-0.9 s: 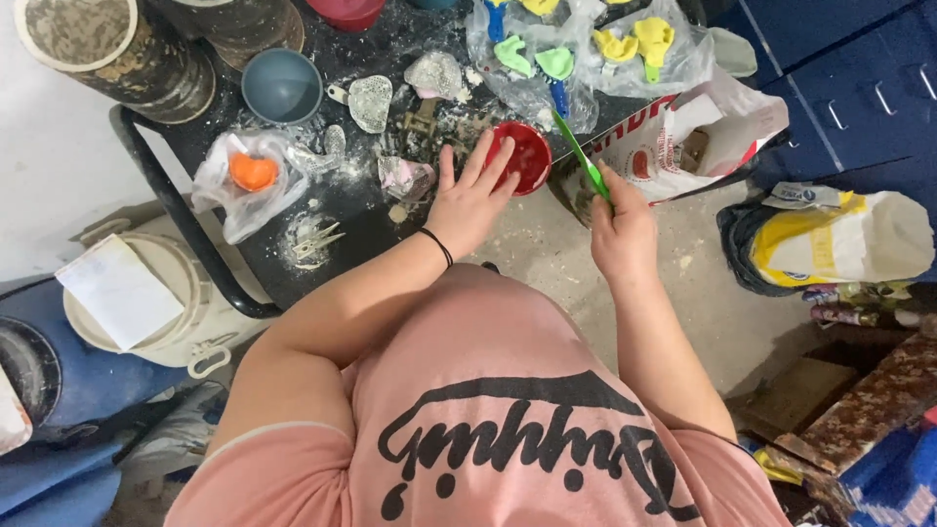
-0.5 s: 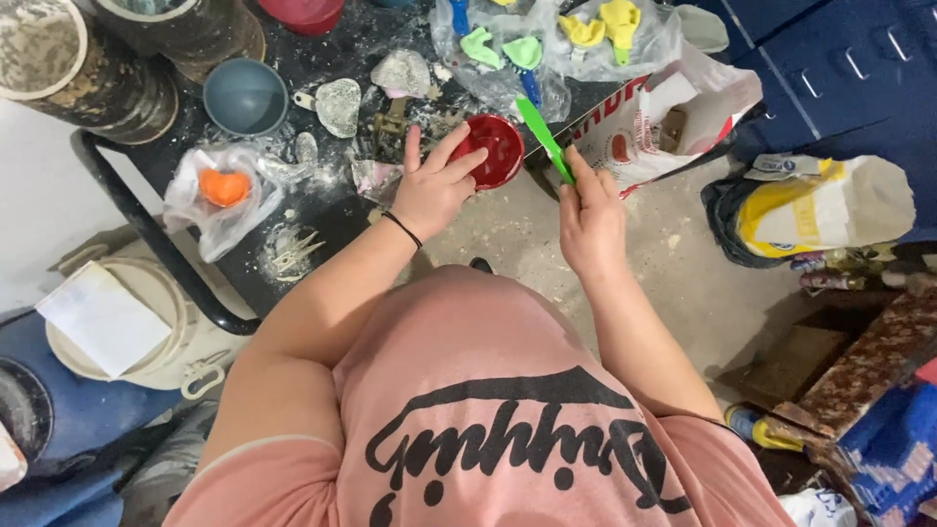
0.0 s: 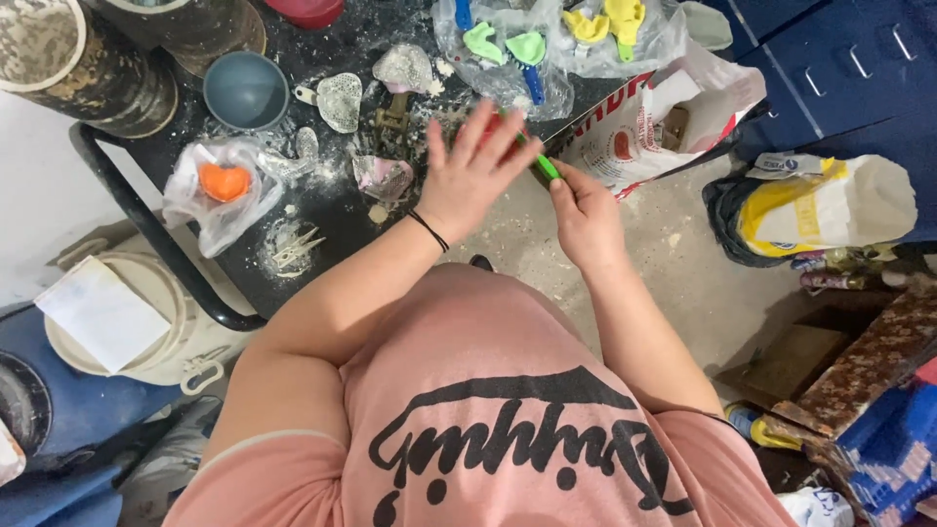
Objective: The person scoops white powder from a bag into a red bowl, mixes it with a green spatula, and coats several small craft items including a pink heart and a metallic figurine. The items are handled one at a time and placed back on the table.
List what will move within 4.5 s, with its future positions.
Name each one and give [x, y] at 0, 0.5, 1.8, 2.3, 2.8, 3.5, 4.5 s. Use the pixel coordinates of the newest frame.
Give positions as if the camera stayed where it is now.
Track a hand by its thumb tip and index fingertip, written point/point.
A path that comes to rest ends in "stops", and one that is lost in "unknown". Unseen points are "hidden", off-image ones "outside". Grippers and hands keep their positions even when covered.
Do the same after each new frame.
red rubber mixing bowl: [493, 142] [493, 142] [562, 120] [713, 101] [778, 62] outside outside
green plastic spatula: [537, 158] [561, 148] [628, 106] [712, 133] [800, 62] [933, 50] [933, 6]
left hand: [515, 150]/[543, 134] [473, 177]/[482, 169] [516, 91]/[544, 71] [692, 51]/[726, 54] [809, 43]/[809, 25] [930, 1]/outside outside
right hand: [558, 183]/[548, 164] [582, 182]/[593, 154] [613, 155]/[613, 142] [740, 153]/[733, 132] [838, 79]/[827, 68] outside outside

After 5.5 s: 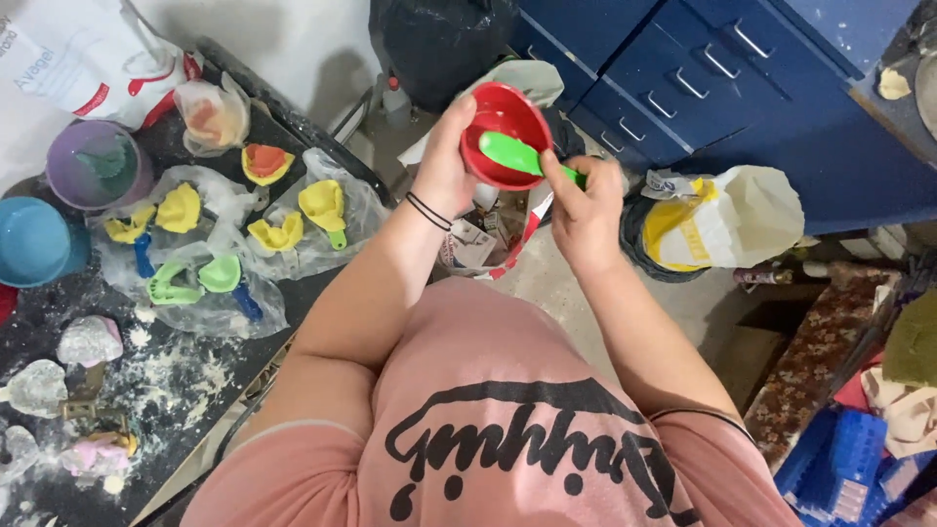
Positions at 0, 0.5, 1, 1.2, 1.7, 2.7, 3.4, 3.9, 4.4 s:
red rubber mixing bowl: [505, 135] [497, 130] [479, 142] [435, 162] [406, 216] [154, 397] stops
green plastic spatula: [530, 160] [535, 155] [532, 199] [579, 194] [530, 190] [191, 354] [175, 398] [161, 407] [143, 419]
left hand: [473, 103]/[498, 95] [513, 138]/[509, 95] [456, 130]/[455, 93] [395, 151]/[412, 132] [365, 208]/[378, 192] [166, 434]/[137, 406] [68, 485]/[90, 478] [190, 413]/[172, 423] [246, 376]/[261, 340]
right hand: [578, 175]/[547, 152] [554, 182]/[557, 154] [551, 230]/[532, 245] [584, 217]/[582, 193] [540, 216]/[532, 210] [203, 358]/[207, 369] [198, 387]/[167, 373] outside/[75, 510] [279, 336]/[271, 301]

